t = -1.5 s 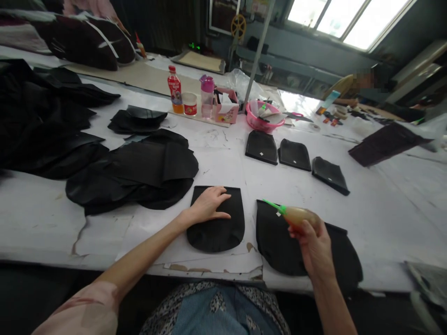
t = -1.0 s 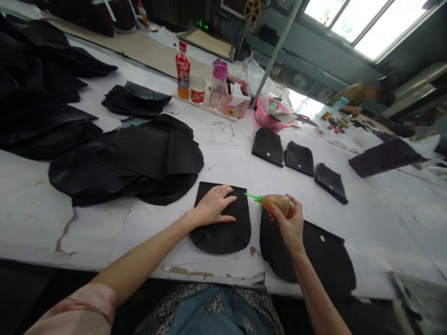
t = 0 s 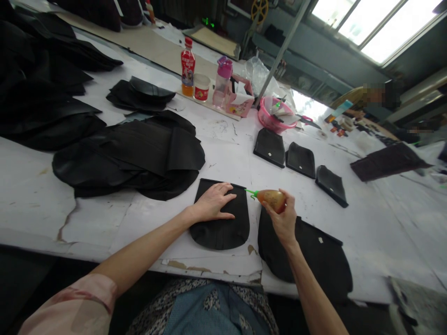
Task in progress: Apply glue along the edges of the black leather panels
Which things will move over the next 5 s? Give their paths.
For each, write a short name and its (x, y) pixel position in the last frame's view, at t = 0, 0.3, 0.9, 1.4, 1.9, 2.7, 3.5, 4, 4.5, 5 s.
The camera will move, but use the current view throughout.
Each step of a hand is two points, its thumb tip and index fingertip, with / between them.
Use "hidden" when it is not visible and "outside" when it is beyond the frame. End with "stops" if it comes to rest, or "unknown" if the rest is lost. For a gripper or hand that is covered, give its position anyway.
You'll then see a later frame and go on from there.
glue squeeze bottle with green nozzle: (271, 199) (272, 202) (274, 209) (276, 219) (276, 224) (279, 239) (280, 260) (281, 270) (280, 269) (286, 273)
left hand: (234, 218)/(236, 196) (234, 217)/(236, 196) (234, 217)/(236, 197) (233, 216)/(235, 197) (240, 240)/(236, 204) unknown
right hand: (265, 201)/(279, 190) (267, 205)/(281, 193) (270, 213)/(284, 200) (271, 223)/(285, 209) (271, 228)/(284, 214) (274, 245)/(289, 229) (277, 266)/(292, 247) (277, 277)/(292, 256) (276, 277)/(290, 255) (281, 278)/(296, 258)

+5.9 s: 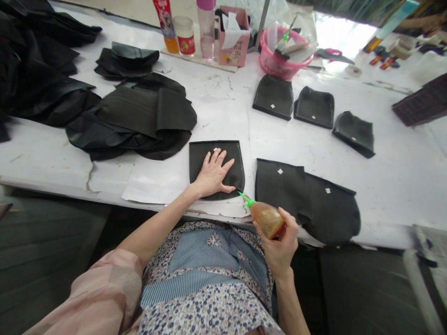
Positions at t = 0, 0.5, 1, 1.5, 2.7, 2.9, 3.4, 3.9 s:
glue squeeze bottle with green nozzle: (266, 219) (267, 218) (262, 220) (263, 219) (253, 220) (256, 220) (247, 223) (245, 221)
left hand: (233, 188)/(233, 160) (234, 187)/(233, 160) (237, 186)/(233, 159) (225, 191)/(230, 164) (220, 195)/(223, 168) (221, 191)/(222, 167) (222, 188)/(223, 166) (222, 186)/(223, 166)
right hand: (257, 222)/(280, 209) (258, 223)/(282, 211) (253, 223)/(276, 211) (253, 223)/(277, 211) (244, 225)/(268, 210) (246, 224)/(269, 211) (238, 228)/(261, 213) (236, 224)/(257, 209)

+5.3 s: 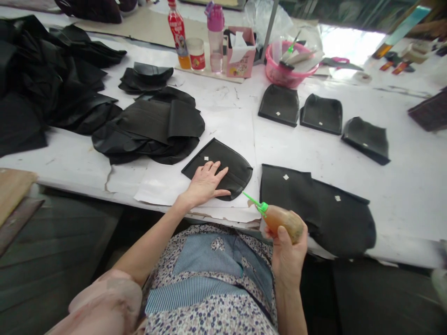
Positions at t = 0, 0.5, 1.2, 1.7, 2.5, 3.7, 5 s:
glue squeeze bottle with green nozzle: (282, 221) (268, 226) (263, 228) (264, 226) (257, 227) (229, 229) (254, 227)
right hand: (279, 224)/(291, 213) (256, 229)/(282, 217) (256, 230)/(276, 221) (256, 227)/(276, 218) (247, 227)/(270, 218) (221, 234)/(240, 217) (257, 233)/(267, 216)

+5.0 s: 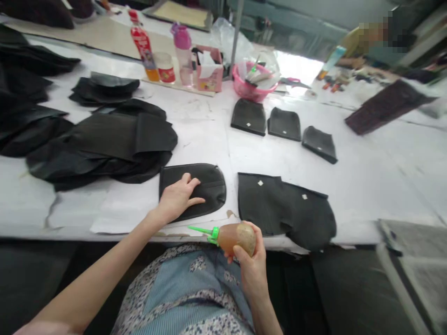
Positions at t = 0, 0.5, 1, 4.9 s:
glue squeeze bottle with green nozzle: (234, 238) (310, 247) (307, 236) (322, 253)
black leather panel: (193, 191) (196, 191) (196, 192) (249, 122)
left hand: (203, 198)/(198, 185) (195, 192)/(196, 183) (178, 185)/(180, 183) unknown
right hand: (237, 244)/(246, 224) (318, 248)/(306, 241) (313, 239)/(304, 234) (342, 264)/(323, 250)

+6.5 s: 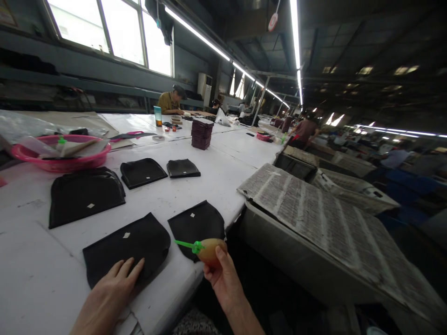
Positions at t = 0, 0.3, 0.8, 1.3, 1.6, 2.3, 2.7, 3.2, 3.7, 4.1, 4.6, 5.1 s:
glue squeeze bottle with green nozzle: (211, 251) (211, 251) (198, 241) (179, 221) (173, 220) (171, 224) (171, 223) (175, 234) (177, 242) (180, 248) (182, 255) (182, 257)
black leather panel: (128, 256) (120, 263) (101, 280) (100, 277) (98, 277) (96, 278) (97, 278) (99, 278) (99, 278) (99, 277) (99, 277) (90, 282)
right hand: (217, 245)/(213, 247) (218, 245)/(213, 247) (197, 239)/(202, 235) (173, 225)/(187, 212) (166, 225)/(182, 208) (165, 229)/(176, 210) (165, 229)/(176, 210) (169, 239)/(179, 217) (171, 250)/(182, 225) (174, 258)/(185, 230) (176, 265)/(187, 236) (176, 268)/(187, 238)

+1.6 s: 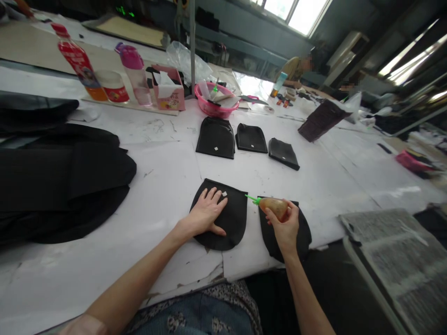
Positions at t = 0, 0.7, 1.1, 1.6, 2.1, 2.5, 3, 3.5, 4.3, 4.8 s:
glue squeeze bottle with green nozzle: (272, 207) (272, 210) (272, 210) (273, 223) (273, 234) (274, 242) (275, 250) (273, 252) (273, 266) (271, 268)
left hand: (224, 235)/(226, 199) (238, 242)/(234, 206) unknown
right hand: (267, 208)/(283, 200) (266, 212)/(280, 200) (266, 211)/(281, 201) (266, 224)/(282, 211) (266, 237)/(284, 221) (267, 246)/(285, 229) (267, 254)/(285, 235) (265, 256)/(284, 238) (267, 272)/(284, 250) (266, 274)/(281, 252)

